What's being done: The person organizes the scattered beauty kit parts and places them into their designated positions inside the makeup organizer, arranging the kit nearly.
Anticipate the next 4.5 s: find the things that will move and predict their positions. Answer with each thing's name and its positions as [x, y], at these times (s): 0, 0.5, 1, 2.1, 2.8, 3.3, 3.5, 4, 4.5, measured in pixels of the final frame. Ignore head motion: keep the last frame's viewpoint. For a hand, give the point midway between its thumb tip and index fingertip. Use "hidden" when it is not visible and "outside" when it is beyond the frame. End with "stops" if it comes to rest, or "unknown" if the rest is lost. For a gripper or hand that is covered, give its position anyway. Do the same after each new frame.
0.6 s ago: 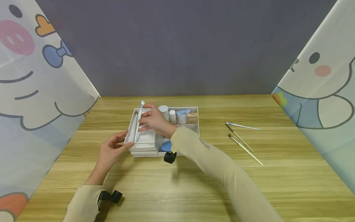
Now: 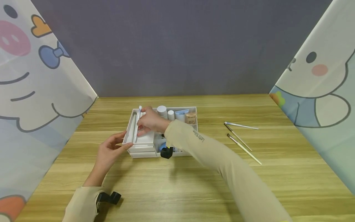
right hand: [136, 118] [135, 120] [132, 119] [144, 115] [165, 113] [179, 115] [187, 114] [206, 116] [220, 122]

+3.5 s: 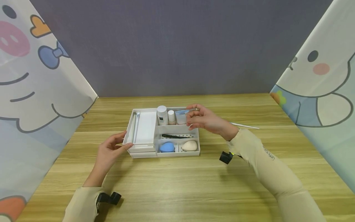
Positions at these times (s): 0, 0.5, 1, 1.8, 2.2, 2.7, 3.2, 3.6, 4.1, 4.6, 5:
cream makeup brush with brown bristles: [245, 149] [245, 149] [245, 149] [245, 149] [245, 149] [245, 149] [245, 149] [245, 150] [245, 151] [242, 149] [237, 146]
right hand: [187, 114] [206, 116] [221, 122] [236, 133] [241, 139] [243, 145] [243, 148] [243, 148] [242, 149] [239, 144] [236, 141]

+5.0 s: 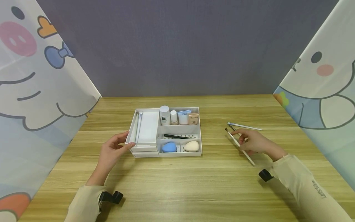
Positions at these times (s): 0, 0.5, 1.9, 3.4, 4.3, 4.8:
cream makeup brush with brown bristles: [240, 147] [235, 142] [218, 134] [192, 128] [169, 129] [159, 128]
right hand: [238, 142] [234, 136] [220, 129] [192, 122] [169, 122] [157, 121]

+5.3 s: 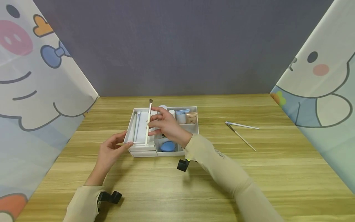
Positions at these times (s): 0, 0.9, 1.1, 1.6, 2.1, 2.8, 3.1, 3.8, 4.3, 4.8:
cream makeup brush with brown bristles: [148, 123] [140, 120] [140, 122] [141, 124] stops
right hand: [147, 116] [138, 115] [138, 116] [139, 118] [138, 119] [139, 118] [145, 118] [167, 118] [187, 117] [204, 119]

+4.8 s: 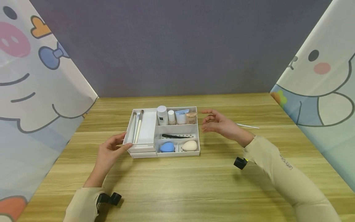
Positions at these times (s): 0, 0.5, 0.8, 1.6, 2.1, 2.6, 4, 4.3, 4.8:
thin beige makeup brush with dark ferrule: [241, 137] [241, 137] [241, 137] [241, 137] [241, 137] [241, 137] [230, 134] [226, 132] [219, 130]
right hand: [203, 119] [219, 123] [227, 124] [242, 133] [243, 137] [243, 139] [232, 134] [228, 131] [221, 129]

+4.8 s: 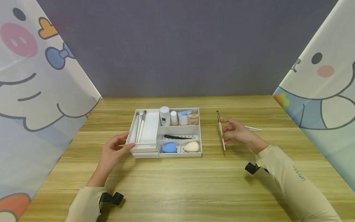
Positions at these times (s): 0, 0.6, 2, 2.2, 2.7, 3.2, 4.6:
thin beige makeup brush with dark ferrule: [221, 131] [214, 127] [188, 122] [183, 122] [172, 124] [159, 121] [146, 122]
right hand: [223, 130] [216, 126] [188, 121] [183, 121] [171, 122] [157, 119] [143, 124]

